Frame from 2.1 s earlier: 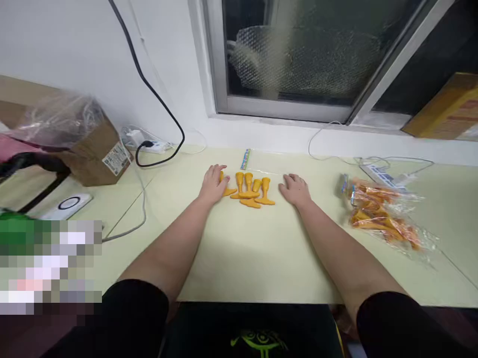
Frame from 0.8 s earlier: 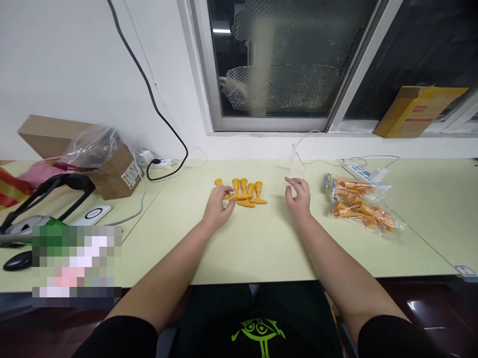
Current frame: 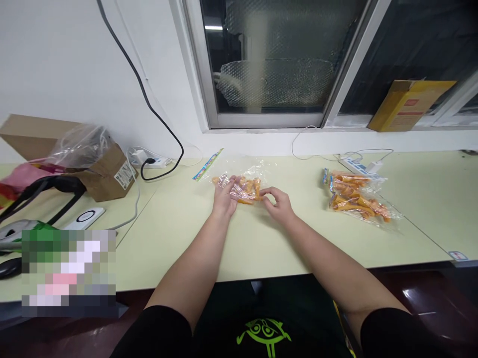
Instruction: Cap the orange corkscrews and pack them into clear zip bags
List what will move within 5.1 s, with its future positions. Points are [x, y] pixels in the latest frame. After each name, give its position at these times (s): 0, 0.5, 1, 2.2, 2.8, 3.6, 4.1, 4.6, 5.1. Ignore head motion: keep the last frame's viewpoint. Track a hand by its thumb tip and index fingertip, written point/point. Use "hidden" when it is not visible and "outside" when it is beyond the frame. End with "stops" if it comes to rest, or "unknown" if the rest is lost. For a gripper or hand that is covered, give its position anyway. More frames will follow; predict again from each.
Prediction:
clear zip bag with colorful header: [235, 176] [242, 169] [245, 177] [228, 180] [228, 180] [224, 179] [221, 179] [225, 177] [236, 180]
orange T-shaped corkscrew: [258, 190] [258, 190] [258, 190] [258, 190] [275, 186] [274, 194] [280, 178] [265, 185] [264, 181]
orange T-shaped corkscrew: [249, 192] [249, 192] [249, 192] [249, 192] [262, 191] [263, 199] [278, 184] [263, 194] [259, 187]
left hand: [236, 179]/[225, 178] [245, 182]/[234, 174] [254, 189]/[247, 180] [208, 175]/[210, 176] [207, 176]/[209, 177] [206, 176]/[208, 177] [202, 176]/[207, 175] [208, 175]/[214, 173] [225, 177]/[228, 176]
right hand: [263, 198]/[260, 195] [271, 202]/[262, 182] [267, 181]/[261, 178] [246, 211]/[241, 199] [263, 202]/[265, 194] [266, 212]/[259, 207] [282, 184]/[287, 182] [273, 191]/[274, 182] [270, 188]/[269, 181]

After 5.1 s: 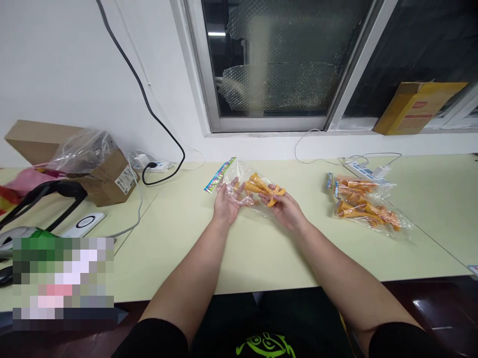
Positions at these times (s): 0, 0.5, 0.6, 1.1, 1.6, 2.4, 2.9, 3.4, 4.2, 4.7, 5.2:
clear zip bag with colorful header: [238, 185] [234, 182] [232, 182] [241, 185] [244, 184] [248, 189] [246, 190] [240, 188] [225, 187] [221, 186] [226, 186]
orange T-shaped corkscrew: [266, 187] [269, 186] [270, 186] [263, 189] [255, 197] [256, 189] hidden hidden hidden hidden hidden
orange T-shaped corkscrew: [261, 193] [264, 190] [266, 190] [258, 193] [253, 201] [253, 192] hidden hidden hidden hidden hidden
orange T-shaped corkscrew: hidden hidden hidden hidden hidden hidden hidden hidden [263, 197] [283, 184] [256, 191]
left hand: [226, 182]/[229, 181] [217, 184]/[222, 179] [215, 184]/[219, 179] [220, 183]/[227, 176] [225, 184]/[224, 176] [231, 185]/[239, 178] [253, 192]/[248, 181] [240, 187]/[248, 183] [214, 181]/[225, 179] [206, 183]/[216, 178] [214, 183]/[229, 179]
right hand: [272, 194]/[271, 187] [274, 195]/[281, 189] [275, 196]/[277, 189] [269, 196]/[268, 189] [267, 193]/[261, 192] [268, 192]/[265, 191] [259, 202]/[261, 196] [255, 212]/[247, 200] [269, 212]/[259, 204] [288, 187]/[290, 183] [263, 198]/[263, 194]

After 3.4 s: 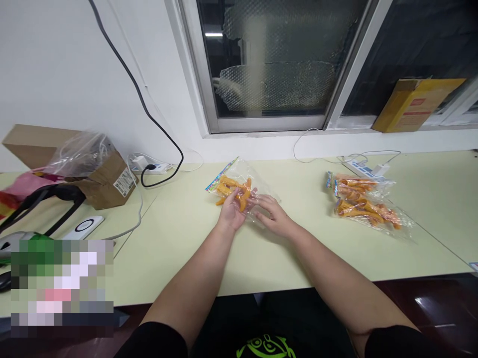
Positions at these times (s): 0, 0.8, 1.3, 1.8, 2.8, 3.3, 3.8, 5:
clear zip bag with colorful header: [239, 189] [223, 188] [219, 187] [224, 187] [250, 189] [248, 193] [251, 193] [209, 189]
orange T-shaped corkscrew: hidden [262, 197] [282, 184] [255, 192] [261, 184] [254, 187] hidden hidden
left hand: [239, 188]/[247, 183] [213, 183]/[224, 180] [205, 185]/[215, 179] [213, 184]/[228, 181] [241, 188]/[240, 179] [246, 191]/[253, 186] [246, 191]/[255, 188] [193, 187]/[206, 179]
right hand: [254, 213]/[246, 201] [268, 212]/[258, 204] [286, 187]/[289, 183] [262, 198]/[261, 195] [267, 193]/[276, 179] [271, 189]/[268, 186] [267, 194]/[269, 193] [239, 224]/[234, 206]

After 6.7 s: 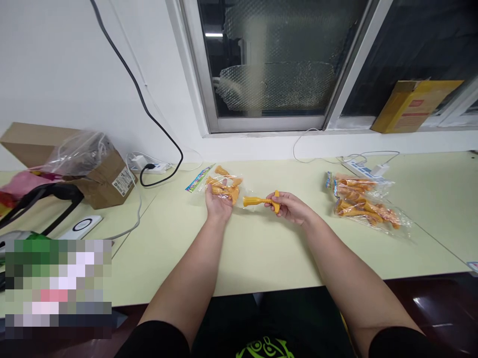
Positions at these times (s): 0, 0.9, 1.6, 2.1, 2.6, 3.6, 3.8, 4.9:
clear zip bag with colorful header: [221, 186] [243, 188] [221, 185] [205, 185] [203, 185] [224, 188] [228, 189] [229, 189]
orange T-shaped corkscrew: [220, 195] [220, 195] [220, 195] [220, 195] [220, 195] [265, 196] [271, 200] [255, 195]
left hand: [209, 183]/[218, 179] [232, 187]/[245, 182] [202, 185]/[217, 175] [185, 192]/[197, 176] [182, 192]/[192, 178] [213, 182]/[222, 179] [216, 181]/[225, 179] [215, 182]/[229, 178]
right hand: [269, 198]/[267, 198] [261, 196]/[262, 194] [264, 211]/[262, 210] unknown

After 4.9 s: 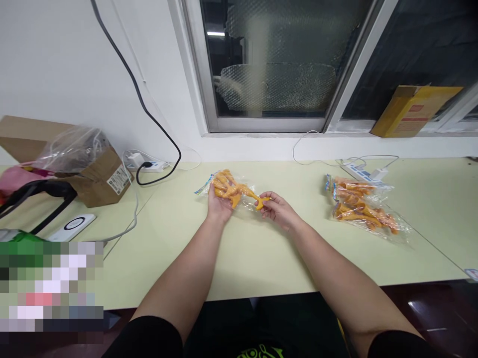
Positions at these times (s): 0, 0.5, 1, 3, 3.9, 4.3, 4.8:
clear zip bag with colorful header: [228, 190] [232, 190] [235, 190] [244, 196] [257, 198] [260, 198] [269, 204]
left hand: [213, 182]/[227, 178] [215, 182]/[229, 179] [221, 183]/[238, 181] unknown
right hand: [262, 202]/[262, 197] [258, 204]/[255, 200] [256, 198]/[260, 200] [254, 205]/[265, 194] [296, 179]/[297, 181] [298, 176]/[292, 177] [294, 179]/[294, 187]

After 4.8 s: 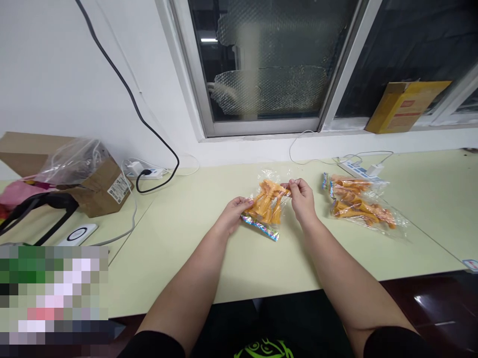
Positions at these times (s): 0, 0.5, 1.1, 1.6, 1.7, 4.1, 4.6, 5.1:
clear zip bag with colorful header: [267, 206] [258, 234] [256, 228] [300, 181] [308, 177] [315, 172] stops
left hand: [255, 201]/[248, 203] [259, 207]/[254, 204] [244, 196]/[242, 197] [242, 201]/[238, 199] [245, 204]/[241, 200] unknown
right hand: [290, 180]/[291, 188] [260, 200]/[261, 204] [269, 196]/[268, 203] [319, 180]/[320, 176] [321, 181]/[332, 174] unknown

